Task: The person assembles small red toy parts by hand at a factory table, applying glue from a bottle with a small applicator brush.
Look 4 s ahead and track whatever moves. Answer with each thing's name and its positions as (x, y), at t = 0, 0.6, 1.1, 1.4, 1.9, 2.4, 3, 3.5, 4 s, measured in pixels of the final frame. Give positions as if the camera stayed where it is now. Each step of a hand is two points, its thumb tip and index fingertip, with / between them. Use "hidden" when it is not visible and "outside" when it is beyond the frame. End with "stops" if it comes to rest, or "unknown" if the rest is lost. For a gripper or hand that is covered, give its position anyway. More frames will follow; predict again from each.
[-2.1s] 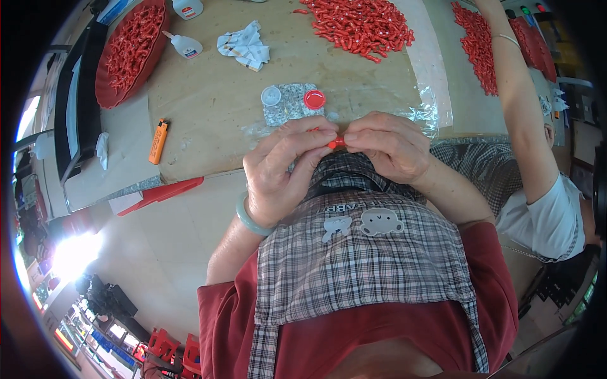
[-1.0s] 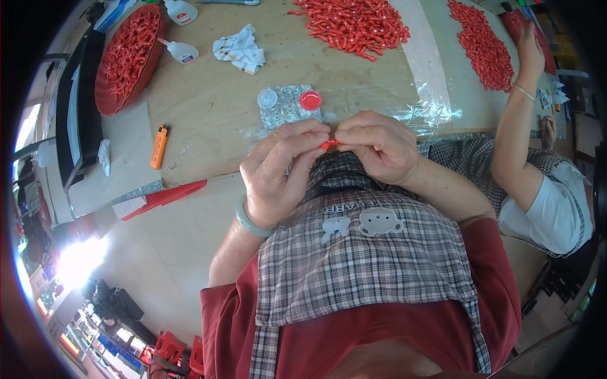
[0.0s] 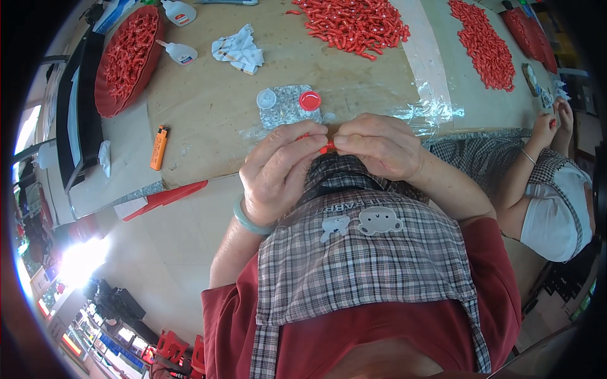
red toy figure with two arms: (325, 147) (320, 146) (321, 143) (318, 135) (320, 136) (324, 141) stops
left hand: (317, 146)/(320, 137) (309, 146)/(307, 139) (306, 146)/(309, 139) (316, 145)/(308, 116) (318, 146)/(315, 124) (319, 148)/(320, 133) stops
right hand: (340, 147)/(338, 136) (336, 150)/(336, 133) (336, 141)/(337, 123) (334, 145)/(335, 129) (337, 145)/(336, 132) (337, 144)/(334, 140) (336, 152)/(339, 139) (337, 153)/(339, 141) unknown

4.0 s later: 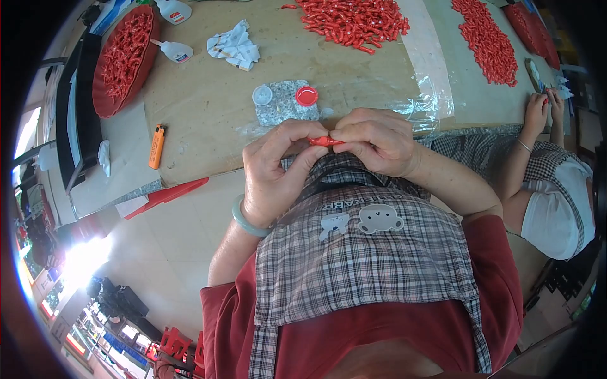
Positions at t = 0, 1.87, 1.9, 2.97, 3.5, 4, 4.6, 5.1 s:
red toy figure with two arms: (323, 141) (322, 121) (322, 121) (305, 110) (320, 117) stops
left hand: (323, 148)/(319, 131) (316, 135)/(300, 111) (317, 135)/(301, 112) (296, 118)/(305, 101) (316, 124)/(316, 111) (318, 131)/(313, 113) stops

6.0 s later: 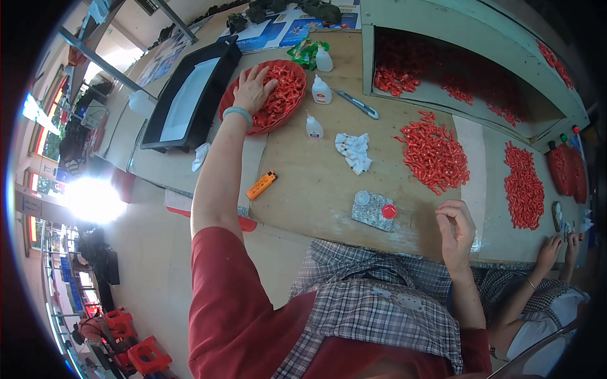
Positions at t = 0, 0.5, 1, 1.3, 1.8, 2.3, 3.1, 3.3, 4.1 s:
red toy torso: hidden hidden hidden hidden hidden hidden (485, 126) (452, 219) (444, 247)
tiny red toy joint piece: hidden hidden hidden hidden hidden hidden hidden (485, 218) (459, 258)
left hand: (272, 84)/(261, 68) (253, 110)/(251, 94) (398, 101)/(403, 89) (411, 76)/(412, 70) (415, 62)/(416, 63) (422, 61)/(425, 55) (490, 133)/(491, 131) (458, 214)/(464, 209) (453, 257)/(454, 252)
right hand: (441, 215)/(440, 212) (447, 207)/(448, 205) (472, 125)/(471, 120) (475, 110)/(473, 104) (472, 105)/(472, 102) (462, 103)/(461, 99) (527, 156)/(525, 154) (494, 214)/(489, 213) (464, 261)/(465, 255)

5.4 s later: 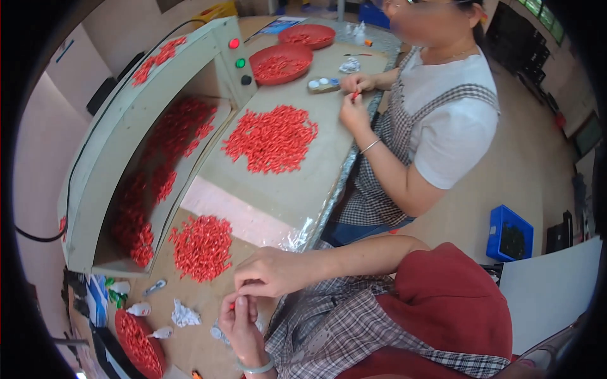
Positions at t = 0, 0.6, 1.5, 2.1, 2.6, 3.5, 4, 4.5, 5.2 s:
red toy torso: (232, 307) (244, 303) (261, 298) (258, 307) (257, 307) (253, 315) (252, 319) (246, 332) (244, 334)
red toy arm piece: hidden (201, 265) (270, 277) (270, 292) (270, 288) (264, 297) (264, 303) (245, 302) (236, 305)
tiny red toy joint piece: hidden (232, 292) hidden hidden hidden (260, 301) (261, 305) (243, 305) (234, 308)
left hand: (240, 295)/(246, 292) (226, 293)/(236, 293) (269, 291)/(270, 283) (270, 298)/(267, 290) (264, 296)/(268, 291) (262, 305)/(256, 301) (260, 310)/(258, 303) (243, 335)/(242, 315) (237, 339)/(240, 322)
right hand: (243, 290)/(241, 285) (210, 268)/(202, 263) (273, 277)/(269, 276) (275, 289)/(270, 286) (271, 280)/(271, 285) (266, 296)/(262, 293) (266, 302)/(261, 301) (249, 298)/(243, 298) (239, 301)/(234, 301)

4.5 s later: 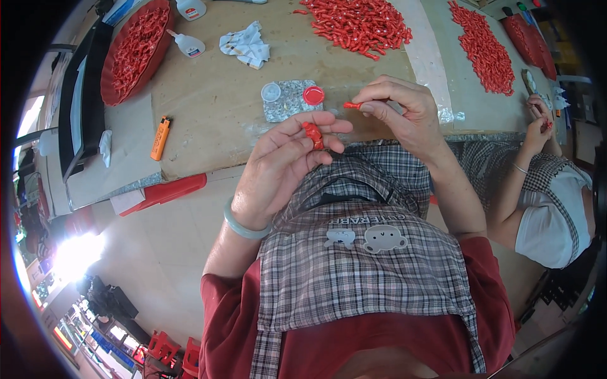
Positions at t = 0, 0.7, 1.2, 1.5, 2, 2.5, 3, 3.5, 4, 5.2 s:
red toy torso: (314, 135) (301, 135) (303, 138) (302, 140) (303, 142) (305, 143) (300, 135) (322, 132) (330, 136) (329, 150)
red toy arm piece: (355, 105) (335, 97) (329, 95) hidden hidden hidden (336, 95) (336, 127) (342, 136) (341, 153)
tiny red toy joint piece: (346, 105) (327, 97) (323, 96) hidden hidden hidden (331, 97) (331, 128) hidden hidden
left hand: (311, 135)/(331, 113) (288, 131)/(310, 117) (296, 142)/(310, 123) (295, 144)/(309, 124) (295, 146)/(308, 129) (297, 148)/(310, 131) (294, 140)/(307, 123) (313, 138)/(317, 120) (323, 142)/(325, 126) (325, 154)/(326, 142)
right hand: (365, 107)/(359, 100) (346, 97)/(340, 91) (347, 99)/(338, 91) (351, 101)/(337, 93) (351, 103)/(335, 98) (349, 104)/(331, 99) (353, 97)/(339, 94) (352, 132)/(344, 123) (356, 144)/(350, 133) (344, 155)/(342, 147)

